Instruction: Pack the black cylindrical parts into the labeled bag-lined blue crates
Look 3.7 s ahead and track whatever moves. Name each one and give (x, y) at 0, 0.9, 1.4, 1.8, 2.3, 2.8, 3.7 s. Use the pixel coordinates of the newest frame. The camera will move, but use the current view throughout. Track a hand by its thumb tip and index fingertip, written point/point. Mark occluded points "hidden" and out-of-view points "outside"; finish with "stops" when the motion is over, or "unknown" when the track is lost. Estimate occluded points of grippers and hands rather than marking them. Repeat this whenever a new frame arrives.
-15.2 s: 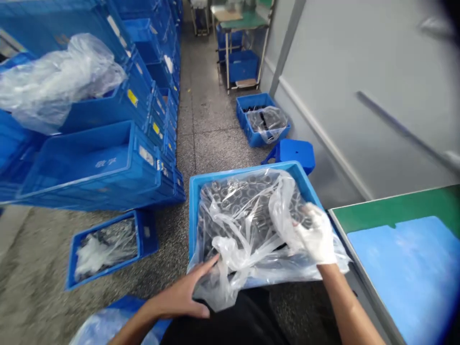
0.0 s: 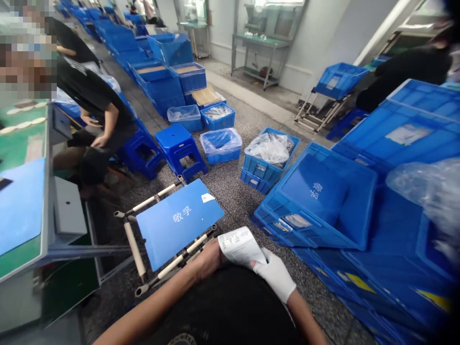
pad of printed label slips: (241, 247) (256, 183) (270, 165) (258, 141) (233, 115) (245, 106) (250, 87)
single white paper label: hidden hidden hidden hidden hidden (246, 98) (259, 76)
right hand: (254, 262)/(255, 256) (274, 182)/(267, 179) (282, 175)/(281, 168) (267, 143)/(266, 149) (237, 114)/(238, 118) (246, 101)/(244, 104) (255, 86)/(255, 89)

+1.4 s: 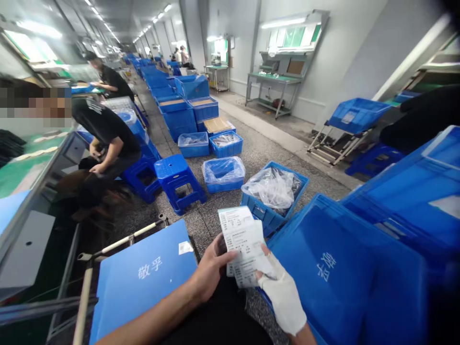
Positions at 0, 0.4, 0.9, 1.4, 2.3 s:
pad of printed label slips: (244, 246) (242, 196) (220, 158) (238, 147) (251, 123)
single white paper label: hidden hidden hidden (240, 138) (262, 112)
left hand: (232, 244)/(234, 230) (238, 194)/(238, 186) (222, 151)/(225, 144) (238, 137)/(242, 134) (261, 110)/(262, 114)
right hand: (259, 268)/(265, 245) (251, 202)/(254, 205) (225, 157)/(228, 160) (240, 141)/(238, 144) (256, 122)/(256, 125)

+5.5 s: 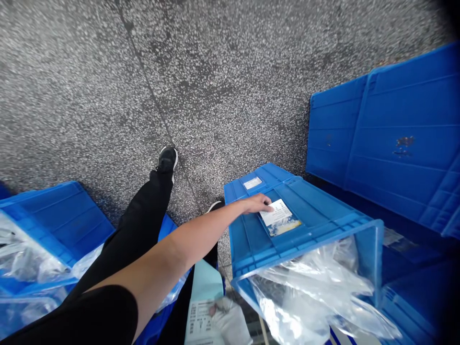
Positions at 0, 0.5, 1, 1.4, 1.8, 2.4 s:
single white paper label: (275, 213) (277, 215) (282, 220) (282, 220) hidden hidden
left hand: (274, 212)/(271, 212) (274, 215)/(272, 198) (284, 221)/(286, 212) unknown

